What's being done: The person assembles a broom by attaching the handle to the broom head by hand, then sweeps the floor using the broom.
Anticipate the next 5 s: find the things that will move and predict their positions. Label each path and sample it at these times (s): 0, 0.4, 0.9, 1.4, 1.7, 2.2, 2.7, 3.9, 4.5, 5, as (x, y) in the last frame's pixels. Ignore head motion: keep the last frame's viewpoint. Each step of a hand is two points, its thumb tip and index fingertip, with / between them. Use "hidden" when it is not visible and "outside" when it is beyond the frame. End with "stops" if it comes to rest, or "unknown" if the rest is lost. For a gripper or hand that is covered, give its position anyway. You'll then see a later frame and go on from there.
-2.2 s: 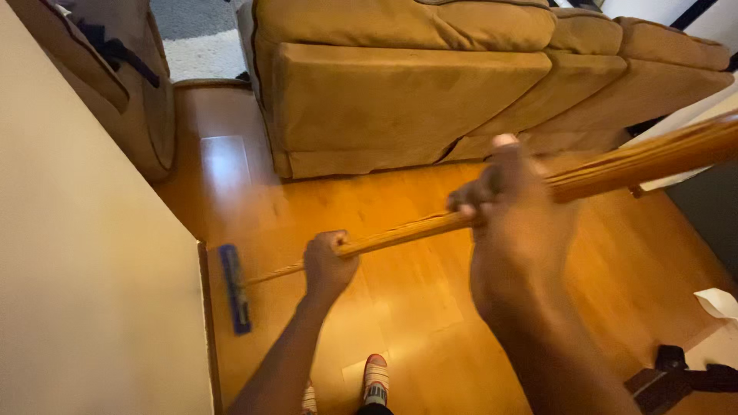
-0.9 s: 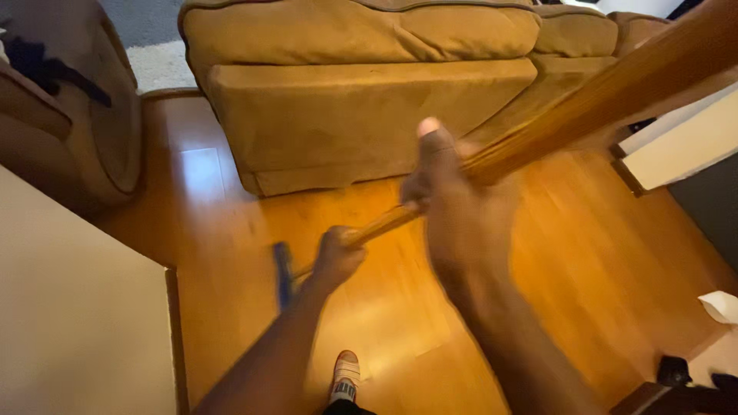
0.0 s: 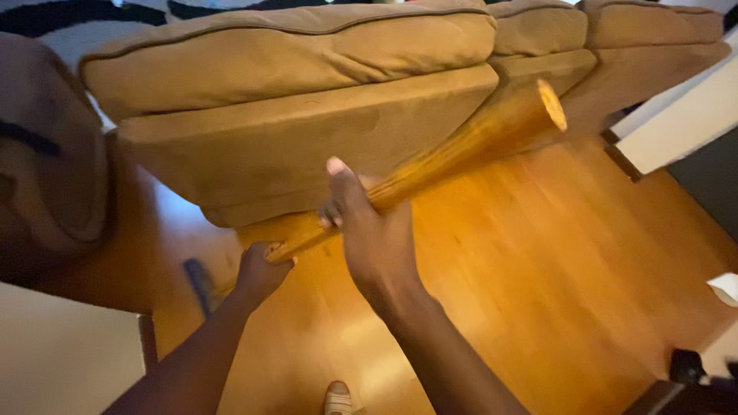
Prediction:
broom with wooden handle and blue head: (288, 249) (387, 190) (449, 225) (525, 270) (618, 369) outside outside hidden outside hidden
left hand: (298, 257)/(290, 253) (402, 223)/(387, 221) (437, 264)/(428, 258) (494, 298)/(487, 289) (568, 378)/(561, 366) outside outside outside outside outside
right hand: (335, 160)/(345, 208) (408, 51)/(415, 108) (582, 106)/(576, 135) (682, 181)/(656, 224) outside unknown

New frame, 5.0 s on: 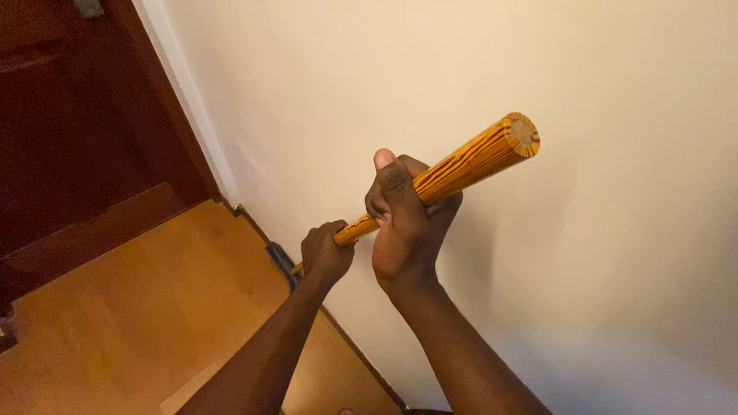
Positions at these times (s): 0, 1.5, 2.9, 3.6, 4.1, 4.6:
broom with wooden handle and blue head: (349, 233) (302, 257) (276, 269) (271, 269) (269, 255) (254, 241)
left hand: (353, 235)/(350, 236) (291, 274)/(287, 234) (263, 267)/(244, 230) (265, 276)/(249, 236) (266, 280)/(251, 235) (297, 248)/(261, 221)
right hand: (385, 155)/(398, 212) (329, 226)/(327, 269) (309, 238)/(313, 288) (291, 239)/(296, 276) (290, 198)/(293, 247) (244, 182)/(263, 237)

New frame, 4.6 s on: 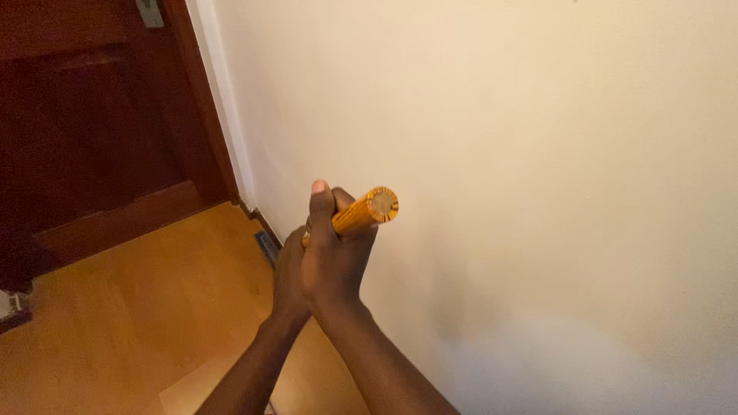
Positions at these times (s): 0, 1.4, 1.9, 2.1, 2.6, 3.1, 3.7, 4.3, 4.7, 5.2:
broom with wooden handle and blue head: (309, 239) (276, 165) (255, 145) (247, 138) (236, 94) (249, 107) (266, 118) (250, 113) (257, 109) (225, 130)
left hand: (339, 250)/(306, 223) (310, 179)/(301, 197) (297, 165)/(293, 181) (293, 158)/(292, 168) (276, 128)/(270, 135) (284, 148)/(273, 155) (300, 159)/(289, 166) (279, 150)/(272, 156) (296, 151)/(283, 158) (263, 173)/(259, 172)
right hand: (321, 183)/(330, 233) (237, 43)/(250, 96) outside/(216, 40) outside/(214, 36) outside/(210, 16) outside/(226, 26) (254, 7)/(246, 40) (226, 19)/(227, 55) outside/(236, 32) (229, 8)/(219, 37)

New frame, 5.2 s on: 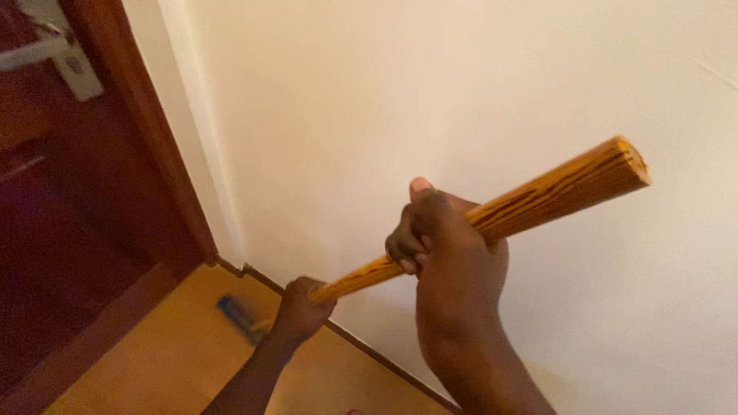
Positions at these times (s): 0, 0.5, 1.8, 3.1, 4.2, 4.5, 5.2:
broom with wooden handle and blue head: (327, 293) (299, 280) (283, 278) (204, 261) (167, 286) (170, 299) (67, 338)
left hand: (336, 295)/(328, 295) (318, 285)/(312, 283) (315, 275)/(301, 292) (267, 249)/(247, 277) (239, 268)/(229, 288) (238, 277)/(224, 288) (177, 294)/(172, 307)
right hand: (416, 170)/(429, 233) (364, 149)/(381, 201) (311, 115)/(338, 161) (151, 96)/(182, 163) (89, 44)/(126, 102) (14, 138)/(57, 185) outside

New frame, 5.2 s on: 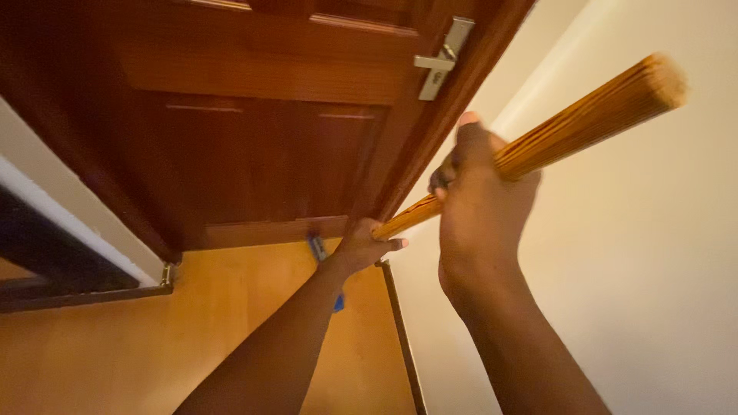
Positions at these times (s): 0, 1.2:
broom with wooden handle and blue head: (389, 229) (215, 236)
left hand: (405, 241)/(391, 246) (251, 248)/(246, 243)
right hand: (469, 113)/(475, 166) (210, 54)/(224, 80)

